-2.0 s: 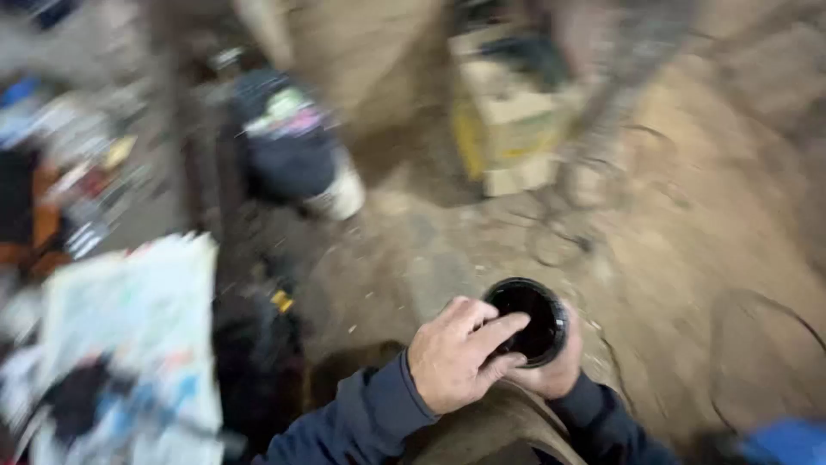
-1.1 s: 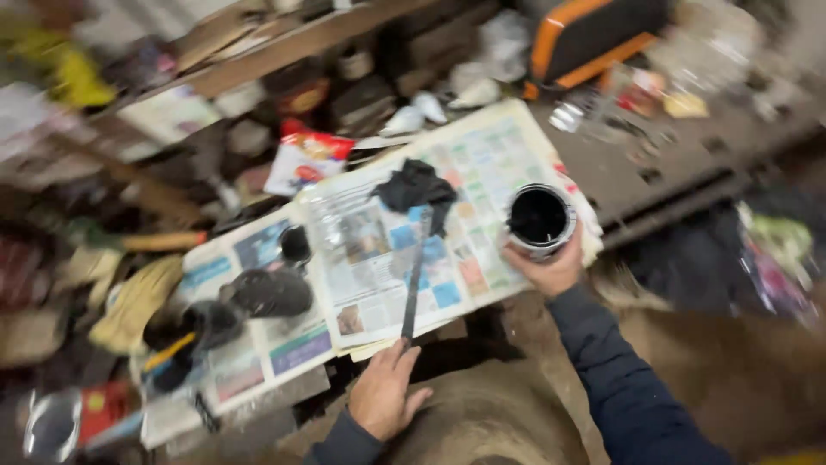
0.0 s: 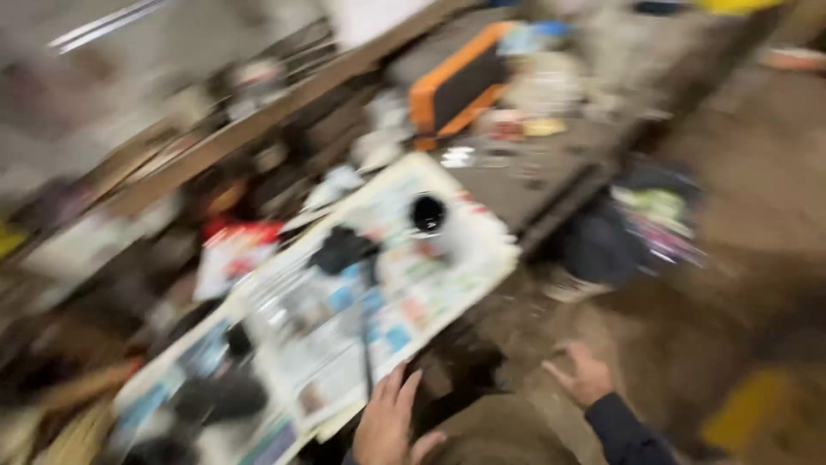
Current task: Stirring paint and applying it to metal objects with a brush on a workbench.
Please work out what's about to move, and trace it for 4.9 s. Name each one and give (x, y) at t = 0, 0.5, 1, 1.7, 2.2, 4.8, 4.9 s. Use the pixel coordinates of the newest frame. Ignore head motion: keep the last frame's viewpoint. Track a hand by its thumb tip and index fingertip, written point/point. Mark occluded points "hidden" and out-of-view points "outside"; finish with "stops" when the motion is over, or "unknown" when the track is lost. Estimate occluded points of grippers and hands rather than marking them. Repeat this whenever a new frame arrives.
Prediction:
right hand: (548, 364)/(559, 347) outside outside outside outside unknown

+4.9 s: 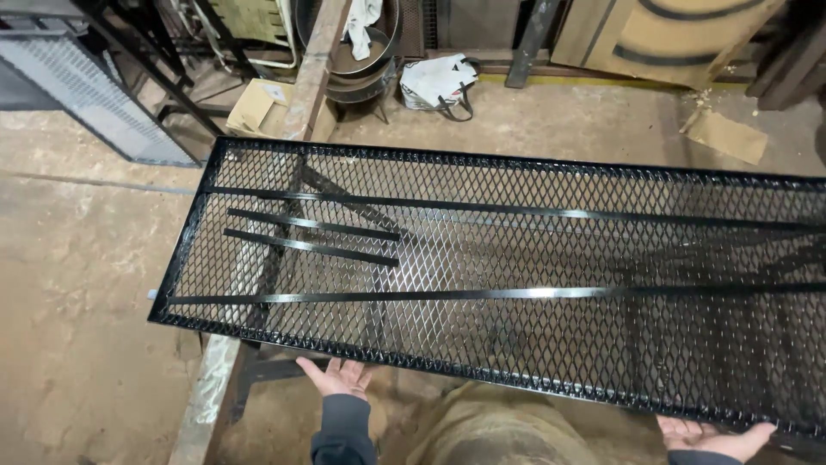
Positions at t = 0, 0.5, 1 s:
left hand: (299, 359)/(337, 362) (294, 347)/(334, 346) (291, 341)/(332, 338)
right hand: (773, 438)/(704, 423) (767, 423)/(698, 388) (760, 424)/(684, 399)

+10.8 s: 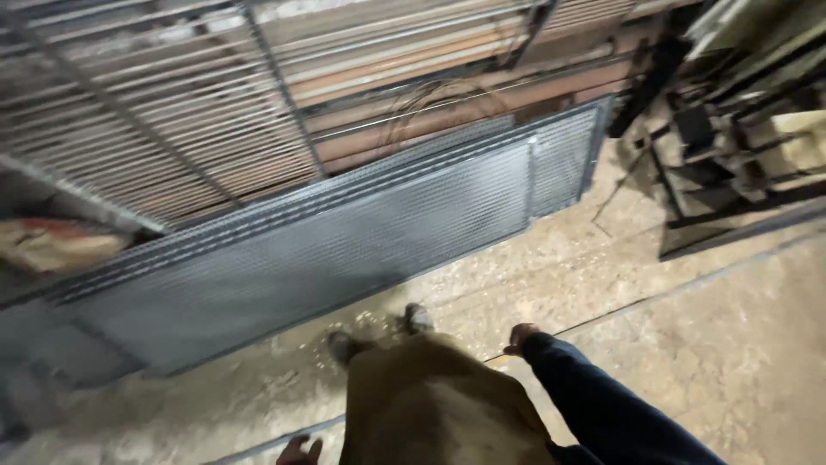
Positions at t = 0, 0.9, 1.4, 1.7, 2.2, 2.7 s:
grey framed metal mesh panel: (323, 265) (323, 265) (323, 265) (323, 256) (318, 265) (347, 259)
left hand: (328, 455)/(313, 443) (374, 409)/(367, 413) unknown
right hand: (504, 353)/(515, 345) (357, 231)/(351, 202) (349, 220)/(343, 187) (351, 220)/(342, 187) (365, 233)/(357, 202) (391, 266)/(378, 247)

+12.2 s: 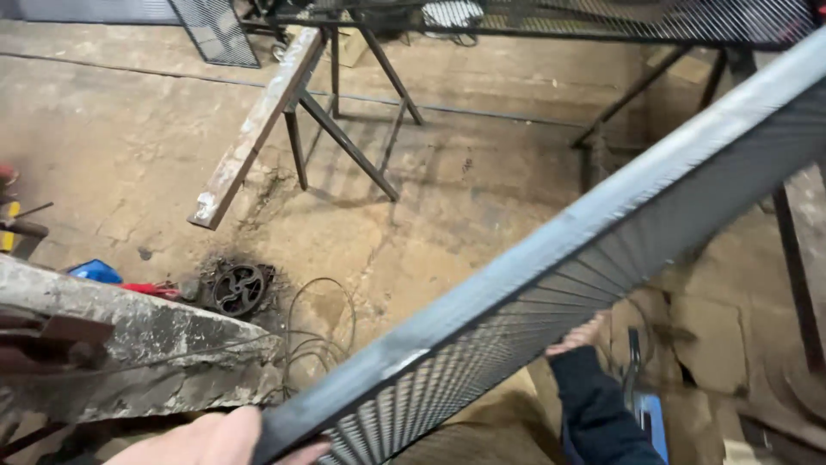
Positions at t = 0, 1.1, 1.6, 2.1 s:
grey framed metal mesh panel: (510, 316) (564, 156) (589, 105) (472, 117)
right hand: (578, 304)/(532, 312) (597, 171)/(561, 179) (590, 139)/(568, 140) (545, 101)/(536, 87)

